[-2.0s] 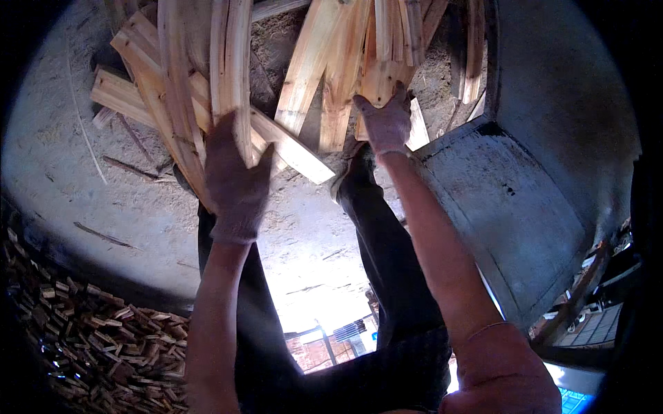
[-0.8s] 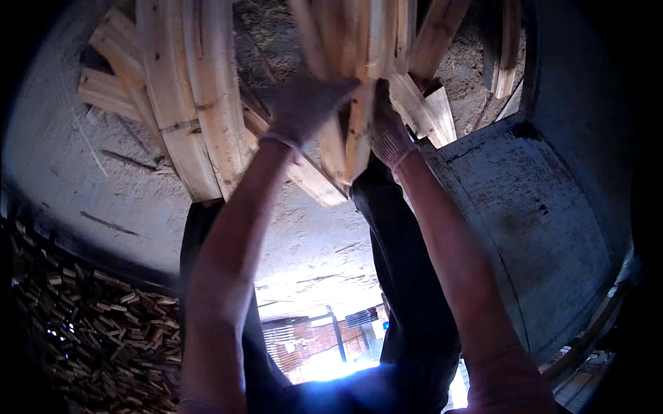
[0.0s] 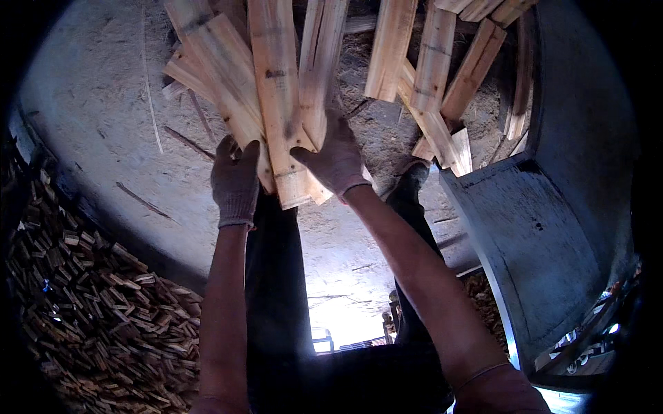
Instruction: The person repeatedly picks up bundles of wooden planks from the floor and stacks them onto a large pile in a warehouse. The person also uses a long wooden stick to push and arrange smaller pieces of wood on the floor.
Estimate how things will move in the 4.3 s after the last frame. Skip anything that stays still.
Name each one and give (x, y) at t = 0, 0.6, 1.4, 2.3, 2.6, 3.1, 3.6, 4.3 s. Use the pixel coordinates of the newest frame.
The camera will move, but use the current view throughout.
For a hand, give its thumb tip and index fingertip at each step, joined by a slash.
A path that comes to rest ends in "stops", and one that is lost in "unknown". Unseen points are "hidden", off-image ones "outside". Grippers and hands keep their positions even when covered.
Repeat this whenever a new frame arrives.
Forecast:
bundle of wooden planks: (269, 88) (275, 111) (287, 128) (334, 245) (307, 223) (307, 230) (294, 382) outside
left hand: (258, 142)/(238, 133) (230, 120)/(239, 112) (230, 134)/(238, 121) (307, 223)/(329, 226) (272, 214)/(294, 208) (271, 223)/(296, 211) (297, 412)/(247, 360) outside
right hand: (299, 150)/(334, 113) (294, 107)/(306, 96) (310, 94)/(302, 96) (366, 220)/(351, 220) (325, 195)/(322, 197) (328, 201)/(323, 204) (346, 405)/(337, 353) outside

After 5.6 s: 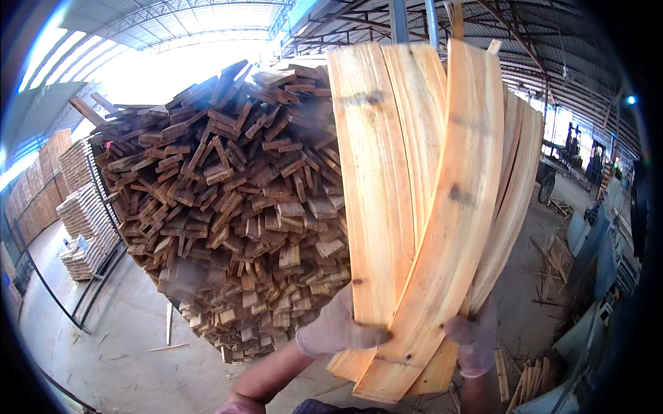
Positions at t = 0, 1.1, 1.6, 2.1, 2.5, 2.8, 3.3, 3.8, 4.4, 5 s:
bundle of wooden planks: (425, 212) (274, 57) (284, 60) (289, 61) (280, 60) (285, 54) (291, 61) hidden hidden hidden
left hand: (382, 335)/(385, 285) (279, 75)/(261, 42) (279, 70)/(266, 42) (286, 82)/(283, 47) (282, 76)/(281, 44) (279, 78)/(279, 47) (282, 73)/(287, 48) (336, 173)/(335, 150) (371, 395)/(369, 383) (451, 398)/(448, 392)
right hand: (455, 313)/(468, 272) (277, 61)/(299, 23) (310, 48)/(324, 20) (309, 65)/(322, 36) (304, 93)/(324, 57) (314, 126)/(330, 89) (330, 165)/(354, 131) outside outside outside

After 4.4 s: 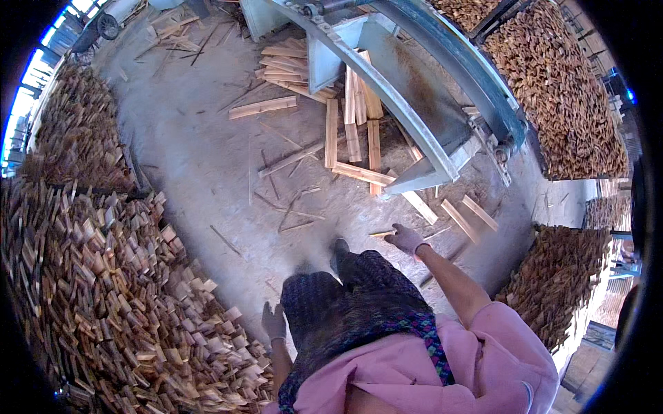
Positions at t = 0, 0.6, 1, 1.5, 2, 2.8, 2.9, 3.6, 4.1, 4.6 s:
bundle of wooden planks: (352, 119) (352, 119) (352, 119) (364, 117) (350, 108) (279, 155) (294, 154) (332, 159) (330, 159) (304, 157)
left hand: (278, 305)/(266, 302) (279, 206)/(271, 205) (324, 196)/(318, 197) (336, 173)/(330, 167) (342, 183)/(335, 181) (337, 186)/(332, 188) (336, 186)/(331, 187) (333, 139)/(320, 130) (330, 144)/(321, 139) (302, 156)/(296, 158)
right hand: (385, 239)/(394, 225) (378, 195)/(392, 193) (354, 147)/(364, 139) (356, 79)/(356, 76) (347, 88)/(349, 86) (282, 148)/(288, 152) (291, 152)/(298, 153) (351, 143)/(350, 147) (336, 144)/(335, 149) (307, 157)/(311, 158)

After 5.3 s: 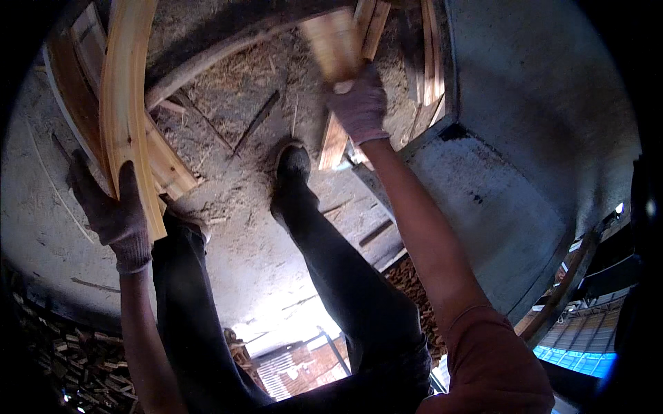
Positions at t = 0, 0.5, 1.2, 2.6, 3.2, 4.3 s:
bundle of wooden planks: (119, 103) (119, 99) (119, 99) (143, 132) (143, 150) outside
left hand: (129, 157)/(80, 150) (190, 163)/(141, 133) (161, 148)/(110, 132) (101, 158)/(110, 149) (121, 164)/(131, 151) outside
right hand: (325, 88)/(360, 66) (273, 88)/(299, 51) unknown

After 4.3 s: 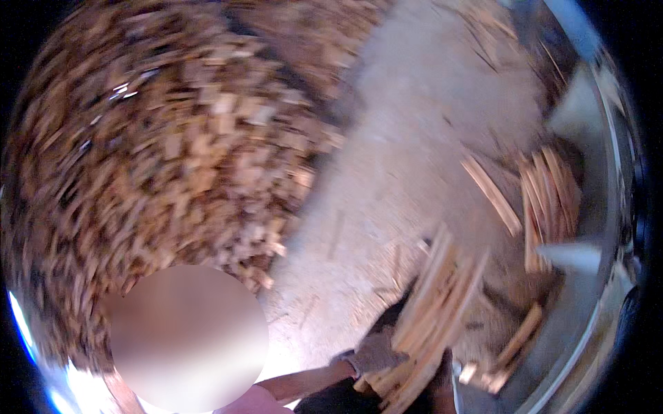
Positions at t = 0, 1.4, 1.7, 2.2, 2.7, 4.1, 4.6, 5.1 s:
bundle of wooden planks: (430, 316) (43, 298) hidden hidden hidden hidden hidden hidden
left hand: (408, 356)/(395, 330) (97, 373)/(81, 359) unknown
right hand: (454, 345)/(433, 337) (64, 345)/(77, 311) unknown

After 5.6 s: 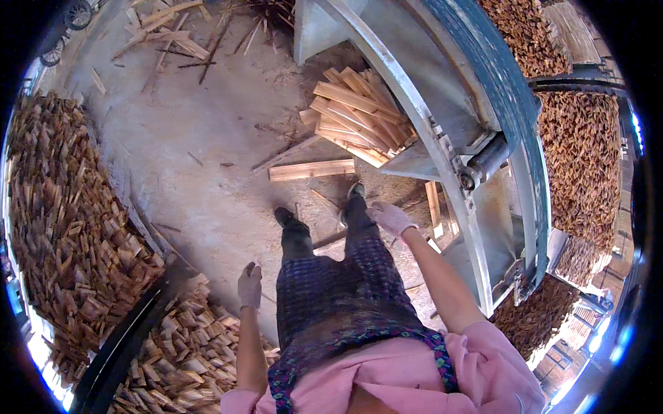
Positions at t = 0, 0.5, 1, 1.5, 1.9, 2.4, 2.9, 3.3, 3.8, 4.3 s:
bundle of wooden planks: (357, 114) (357, 114) (357, 114) (368, 130) (365, 127) (360, 133) (349, 137) (334, 149) (329, 154) (331, 153)
single wooden plank: (312, 170) (312, 170) (312, 170) (317, 174) (344, 132) (342, 140) (331, 142) (314, 152) stops
left hand: (257, 268)/(254, 264) (301, 230)/(298, 228) (314, 176)/(315, 192) (316, 167)/(309, 180) (345, 132)/(338, 136) (340, 132)/(342, 137) (332, 139)/(333, 142) (325, 171)/(324, 174) (313, 163)/(312, 168) (315, 142)/(308, 148)
right hand: (369, 212)/(374, 211) (361, 181)/(365, 175) (386, 120)/(391, 114) (395, 97)/(397, 98) (390, 101)/(393, 102) (381, 113)/(380, 114) (371, 119)/(369, 123) (353, 141)/(353, 148) (350, 150)/(349, 155) (363, 149)/(347, 158)

